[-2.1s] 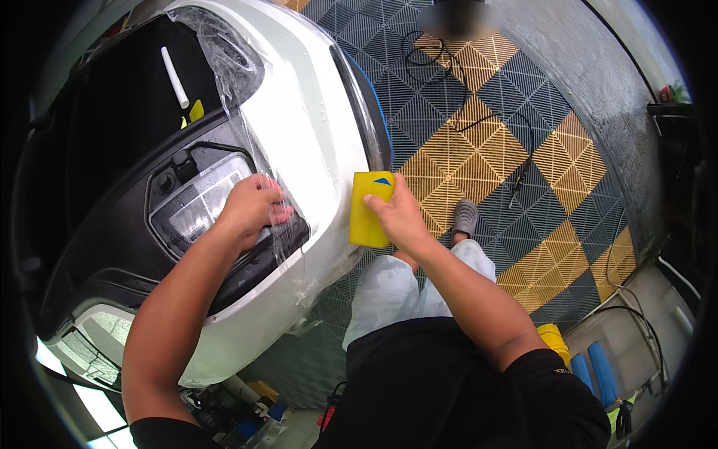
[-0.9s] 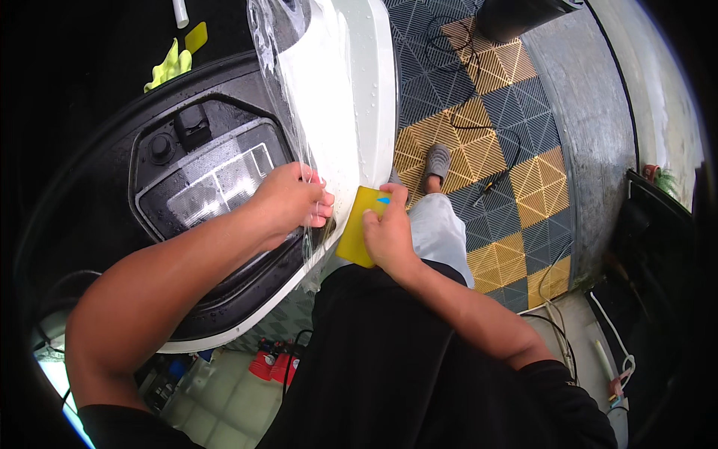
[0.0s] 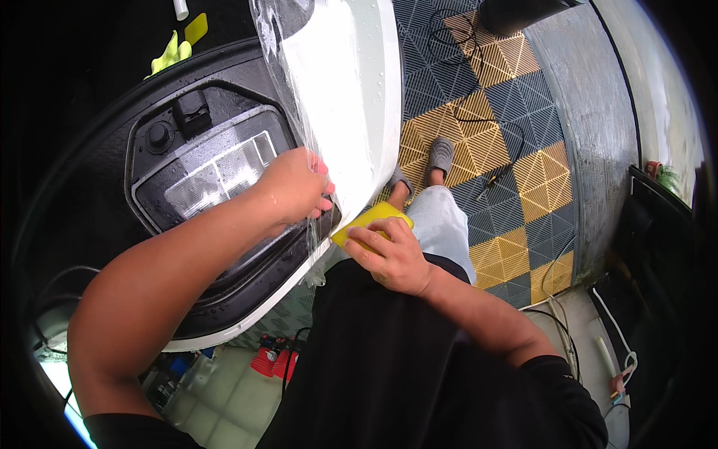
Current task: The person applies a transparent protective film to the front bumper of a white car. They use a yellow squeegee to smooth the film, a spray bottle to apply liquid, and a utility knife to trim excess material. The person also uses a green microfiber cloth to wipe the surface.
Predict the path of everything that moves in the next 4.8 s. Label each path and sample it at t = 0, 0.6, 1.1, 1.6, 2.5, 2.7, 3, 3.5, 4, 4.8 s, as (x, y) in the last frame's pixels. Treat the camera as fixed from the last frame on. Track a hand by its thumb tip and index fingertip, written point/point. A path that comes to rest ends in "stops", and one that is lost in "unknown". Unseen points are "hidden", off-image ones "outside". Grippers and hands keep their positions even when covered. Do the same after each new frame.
yellow squeegee with blue logo: (371, 223) (401, 187) (392, 181) (382, 176) (397, 169) (400, 170) (399, 170) (393, 163) (397, 152) (406, 150)
transparent protective film: (296, 103) (293, 103) (295, 84) (293, 86) (304, 75) (301, 77) (297, 81) (301, 74) (286, 69) (301, 60)
left hand: (323, 185)/(325, 175) (326, 178)/(323, 171) (321, 141)/(322, 142) (316, 146)/(311, 144) (339, 146)/(341, 146) (336, 146)/(342, 146) (328, 144)/(337, 145) (340, 148)/(342, 140) (317, 145)/(318, 141) (348, 160)/(348, 160)
right hand: (366, 257)/(348, 242) (387, 222)/(373, 201) (397, 161)/(411, 149) (382, 152)/(395, 143) (406, 198)/(387, 188) (412, 194)/(387, 187) (412, 192)/(385, 185) (404, 185)/(378, 178) (407, 190)/(380, 171) (400, 173)/(389, 165)

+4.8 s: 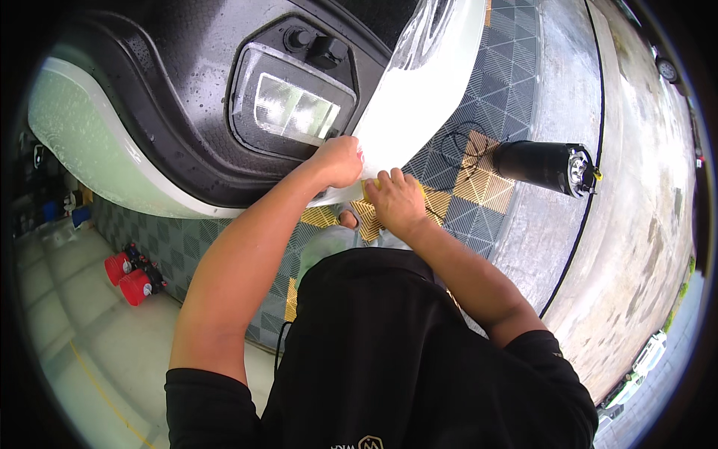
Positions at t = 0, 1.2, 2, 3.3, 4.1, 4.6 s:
yellow squeegee with blue logo: (390, 190) (399, 159) (376, 188) (374, 177) (451, 85) (406, 136)
transparent protective film: (389, 84) (379, 78) (379, 88) (392, 63) (398, 64) (402, 64)
left hand: (353, 165)/(352, 165) (330, 149)/(326, 144) (345, 162)/(340, 156) (363, 114)/(355, 105) (394, 60)/(392, 57) (400, 57)/(398, 54)
right hand: (375, 200)/(372, 190) (391, 174)/(381, 160) (361, 216)/(357, 194) (367, 194)/(360, 181) (455, 77)/(463, 80) (409, 131)/(420, 136)

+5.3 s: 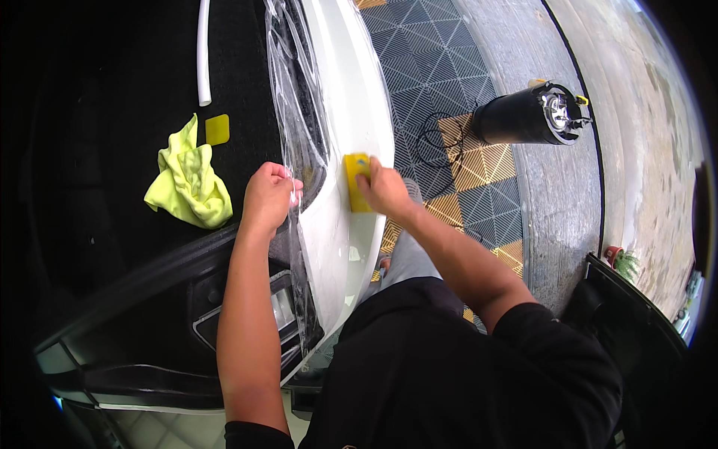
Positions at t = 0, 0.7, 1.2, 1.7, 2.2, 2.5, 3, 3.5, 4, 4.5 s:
yellow squeegee with blue logo: (359, 182) (333, 192) (344, 95) (344, 180) (348, 157) (343, 200) (329, 231) (311, 237) (309, 272) (330, 251)
transparent protective film: (303, 189) (300, 185) (303, 176) (301, 173) (302, 184) (301, 190) (300, 195) (293, 194) (287, 200) (297, 211)
left hand: (294, 180)/(290, 173) (295, 169)/(291, 166) (307, 137)/(299, 139) (310, 133)/(307, 134) (300, 178)/(296, 173) (293, 190)/(289, 189) (291, 182)/(290, 182) (285, 188)/(284, 186) (278, 187)/(273, 181) (300, 291)/(290, 281)
right hand: (358, 178)/(369, 173) (339, 197)/(347, 189) (341, 89)/(353, 78) (346, 174)/(358, 165) (349, 149)/(360, 141) (344, 186)/(355, 180) (332, 232)/(345, 227) (319, 251)/(321, 245) (316, 286)/(314, 270) (339, 257)/(340, 246)

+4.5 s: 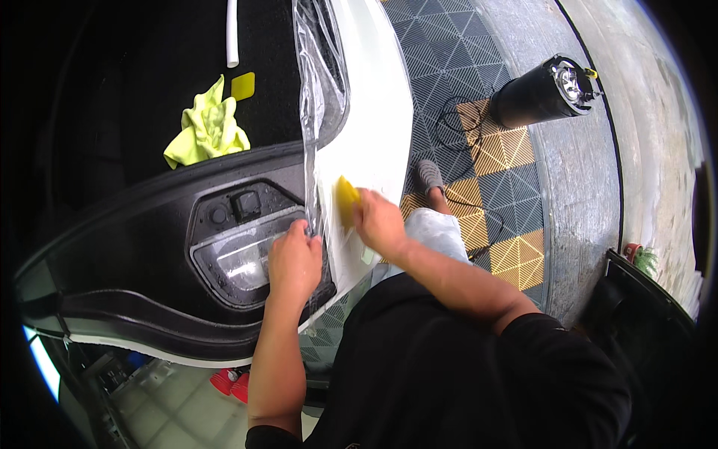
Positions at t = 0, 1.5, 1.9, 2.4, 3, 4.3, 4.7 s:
yellow squeegee with blue logo: (348, 201) (378, 219) (373, 153) (352, 127) (383, 99) hidden (388, 316)
green microfiber cloth: (206, 130) (206, 130) (206, 130) (206, 130) (206, 130) (229, 201) (425, 335)
transparent protective film: (316, 152) (314, 156) (314, 149) (319, 134) (314, 153) stops
left hand: (314, 237)/(304, 227) (300, 249)/(299, 240) (302, 202)/(294, 189) (304, 172)/(298, 163) (274, 143)/(266, 136) (180, 370)/(165, 340) (435, 391)/(431, 376)
right hand: (357, 207)/(358, 196) (375, 219)/(381, 217) (371, 166)/(373, 170) (358, 137)/(361, 138) (375, 111)/(377, 109) (376, 75)/(369, 73) (417, 311)/(405, 308)

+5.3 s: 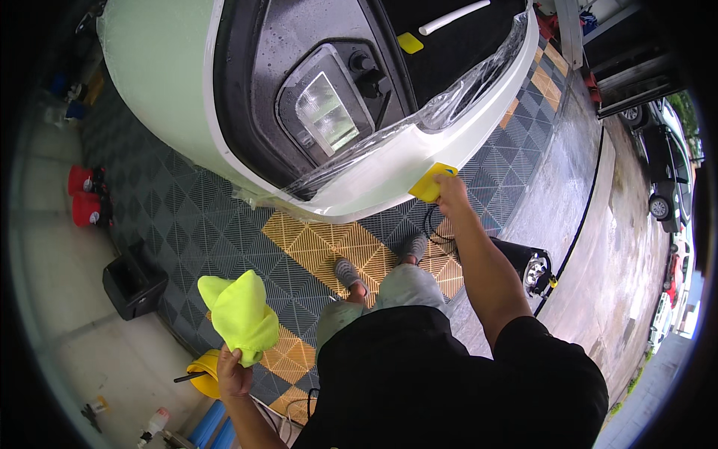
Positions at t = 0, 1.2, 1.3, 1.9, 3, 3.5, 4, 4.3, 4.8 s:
yellow squeegee with blue logo: (433, 183) (417, 189) (416, 190) (403, 187) (344, 201) (448, 297) (485, 311) (464, 256) (369, 211)
green microfiber cloth: (240, 314) (268, 269) (264, 266) (245, 238) (274, 226) (402, 179) (443, 176) (326, 221) (201, 291)
left hand: (237, 349)/(241, 332) (242, 279)/(243, 278) (237, 275)/(239, 274) (222, 254)/(222, 253) (247, 211)/(260, 200) (430, 193)/(440, 163) (439, 187)/(447, 164) (336, 239)/(339, 217) (202, 298)/(199, 286)
right hand: (433, 172)/(432, 173) (416, 188)/(425, 196) (414, 189)/(423, 197) (401, 189)/(408, 197) (345, 208)/(355, 212) (451, 297)/(452, 294) (487, 310)/(489, 305) (466, 259)/(473, 244) (379, 225)/(372, 207)

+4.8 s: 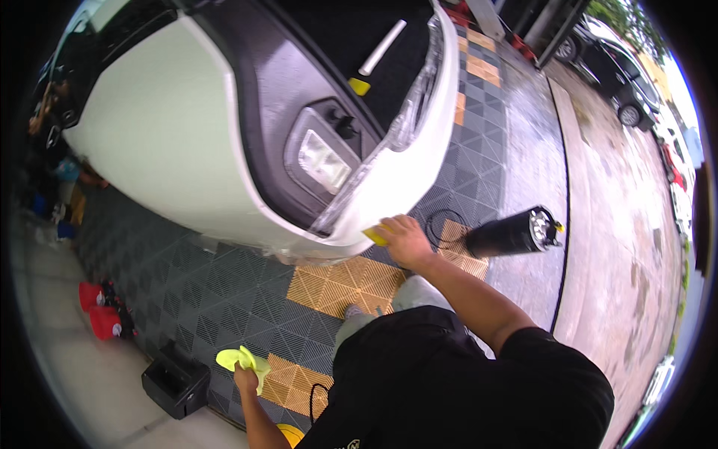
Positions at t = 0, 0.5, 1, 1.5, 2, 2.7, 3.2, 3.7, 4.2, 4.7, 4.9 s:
yellow squeegee with blue logo: (378, 235) (432, 164) (428, 171) (512, 209) (403, 224) (376, 202) (493, 205) (440, 174) (434, 161) (466, 105) (495, 125)
green microfiber cloth: (245, 364) (346, 370) (370, 225) (418, 161) (271, 379) (337, 327) (409, 183) (470, 262) (430, 235) (405, 186) (431, 152)
left hand: (248, 368)/(241, 359) (335, 381)/(329, 371) (392, 244)/(381, 220) (436, 174)/(424, 151) (264, 380)/(258, 379) (344, 343)/(336, 336) (431, 189)/(424, 173) (470, 256)/(463, 251) (425, 244)/(418, 242) (422, 193)/(404, 180) (448, 151)/(440, 132)
right hand: (390, 243)/(379, 230) (433, 172)/(427, 162) (439, 177)/(430, 169) (512, 210)/(511, 204) (413, 229)/(403, 217) (389, 204)/(380, 190) (492, 208)/(492, 200) (447, 186)/(438, 175) (440, 170)/(427, 156) (470, 113)/(462, 102) (496, 128)/(491, 120)

